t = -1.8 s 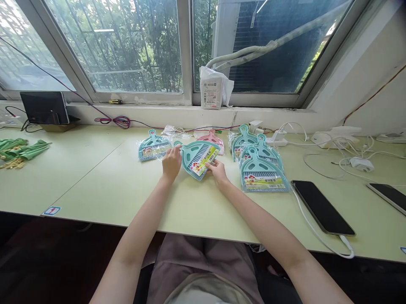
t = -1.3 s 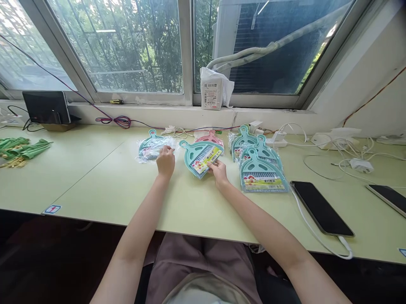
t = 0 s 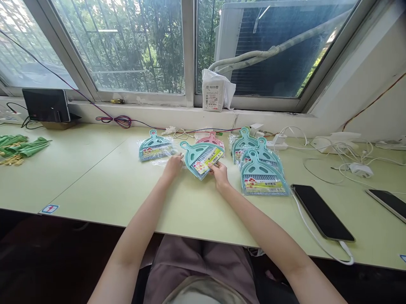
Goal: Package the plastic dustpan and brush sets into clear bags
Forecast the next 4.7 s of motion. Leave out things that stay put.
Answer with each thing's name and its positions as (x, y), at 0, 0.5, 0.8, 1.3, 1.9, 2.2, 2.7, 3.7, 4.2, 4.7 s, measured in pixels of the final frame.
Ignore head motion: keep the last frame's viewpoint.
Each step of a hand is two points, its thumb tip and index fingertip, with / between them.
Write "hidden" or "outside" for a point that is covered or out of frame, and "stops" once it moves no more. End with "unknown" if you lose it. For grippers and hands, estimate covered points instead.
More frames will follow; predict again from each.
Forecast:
teal dustpan and brush set: (202, 158) (205, 157) (198, 158) (207, 151) (204, 154) (205, 151) (202, 151) (205, 150) stops
clear plastic bag: (167, 155) (171, 145) (175, 135) (181, 136) (192, 137) (196, 129) (197, 133) (199, 135) (200, 138) (205, 136)
left hand: (179, 162)/(186, 160) (176, 157)/(184, 152) (177, 155)/(185, 152) (182, 156)/(190, 155) (191, 161)/(198, 159) (167, 147)/(148, 137) (187, 149)/(194, 149) (202, 164)/(205, 158) unknown
right hand: (208, 163)/(209, 162) (209, 162)/(210, 161) (204, 162)/(206, 160) (211, 157)/(213, 156) (208, 160)/(210, 158) (211, 159)/(212, 156) (207, 159)/(209, 157) (211, 159)/(212, 158) (209, 160)/(213, 158) (220, 155)/(224, 154)

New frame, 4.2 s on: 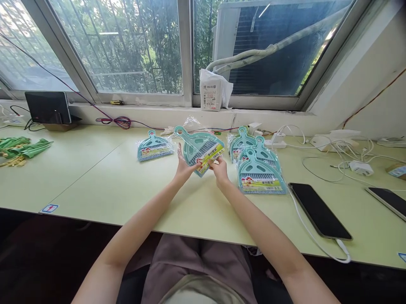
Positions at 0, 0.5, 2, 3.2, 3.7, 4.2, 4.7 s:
clear plastic bag: (197, 137) (202, 135) (200, 138) (200, 139) (202, 138) (206, 139) (207, 139)
right hand: (206, 159)/(210, 157) (217, 154)/(222, 153) (211, 154)/(215, 154) (212, 155)/(217, 148) (213, 156)/(215, 153) (216, 155)/(218, 151) (215, 153)/(218, 149)

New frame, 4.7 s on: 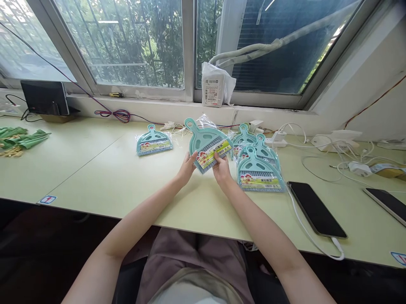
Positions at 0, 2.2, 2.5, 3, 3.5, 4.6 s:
teal dustpan and brush set: (209, 146) (201, 152) (209, 147) (209, 147) (211, 144) (202, 149)
clear plastic bag: (207, 135) (201, 146) (210, 143) (210, 143) (212, 142) (203, 147)
right hand: (215, 150)/(218, 146) (208, 156)/(210, 152) (214, 153)/(218, 147) (214, 153)/(218, 147) (215, 152)/(220, 146) (211, 151)/(213, 149)

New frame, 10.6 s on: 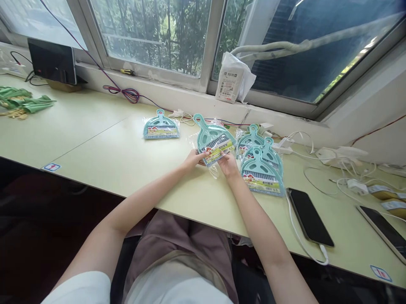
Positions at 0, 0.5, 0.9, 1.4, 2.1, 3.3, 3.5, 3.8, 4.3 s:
teal dustpan and brush set: (214, 142) (215, 142) (215, 141) (215, 142) (216, 142) (193, 134) (199, 138) (200, 141) (197, 142)
clear plastic bag: (213, 146) (214, 146) (215, 145) (216, 145) (216, 145) (193, 136) (200, 140) (200, 143) (198, 144)
left hand: (211, 153)/(210, 153) (210, 155)/(210, 153) (209, 155)/(210, 153) (210, 156)/(211, 155) (211, 156)/(211, 155) (184, 140)/(185, 138) (188, 143)/(189, 141) (188, 145)/(190, 145) unknown
right hand: (220, 151)/(222, 141) (220, 152)/(221, 142) (221, 151)/(222, 143) (222, 151)/(221, 145) (222, 149)/(223, 144) (223, 155)/(227, 140) (215, 152)/(224, 137) (216, 150)/(217, 142) (213, 152)/(212, 150)

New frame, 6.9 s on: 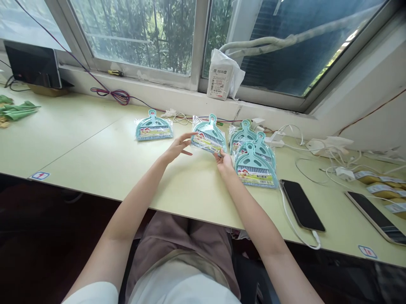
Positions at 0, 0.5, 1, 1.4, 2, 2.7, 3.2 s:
left hand: (192, 141)/(197, 133) (198, 149)/(198, 142) (194, 142)/(197, 148) (192, 140)/(194, 143) (193, 143)/(191, 141) (199, 146)/(195, 141) (203, 147)/(196, 145)
right hand: (220, 150)/(221, 149) (220, 150)/(220, 149) (218, 149)/(217, 148) (215, 148)/(214, 147) (218, 146)/(216, 146) (213, 145)/(214, 144) (212, 147)/(215, 148)

